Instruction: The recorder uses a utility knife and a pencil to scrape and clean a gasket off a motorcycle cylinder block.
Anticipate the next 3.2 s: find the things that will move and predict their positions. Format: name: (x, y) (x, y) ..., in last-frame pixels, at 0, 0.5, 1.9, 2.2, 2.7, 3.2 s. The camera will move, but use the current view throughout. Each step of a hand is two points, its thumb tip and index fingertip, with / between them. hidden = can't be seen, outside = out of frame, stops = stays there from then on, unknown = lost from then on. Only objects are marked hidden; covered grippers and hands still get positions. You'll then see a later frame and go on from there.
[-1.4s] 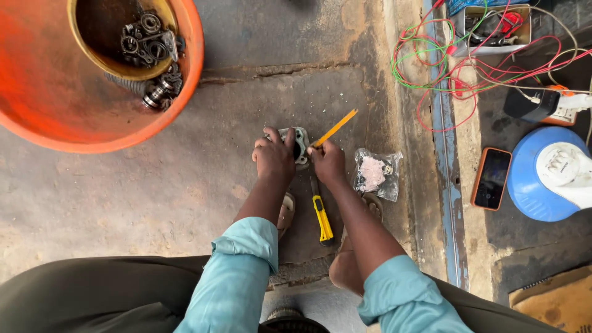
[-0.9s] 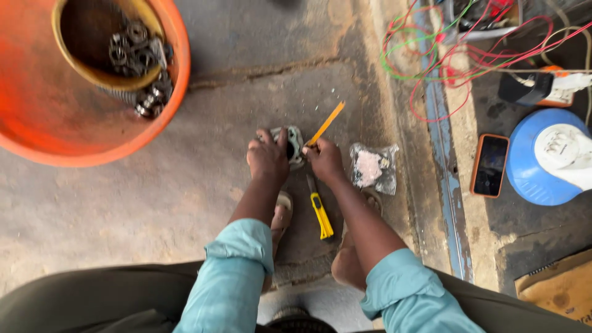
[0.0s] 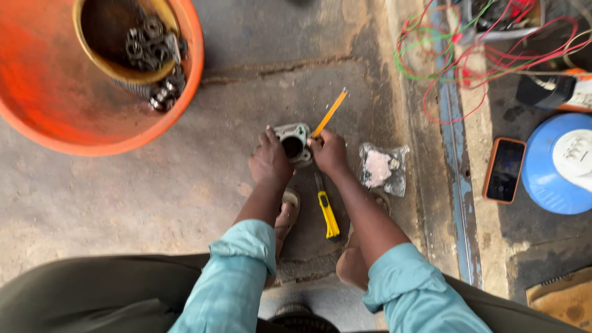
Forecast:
thin orange pencil-like scraper: (329, 114) (327, 122) (331, 118) (333, 120) (334, 125) (334, 126)
left hand: (289, 170)/(265, 126) (283, 153)/(268, 130) stops

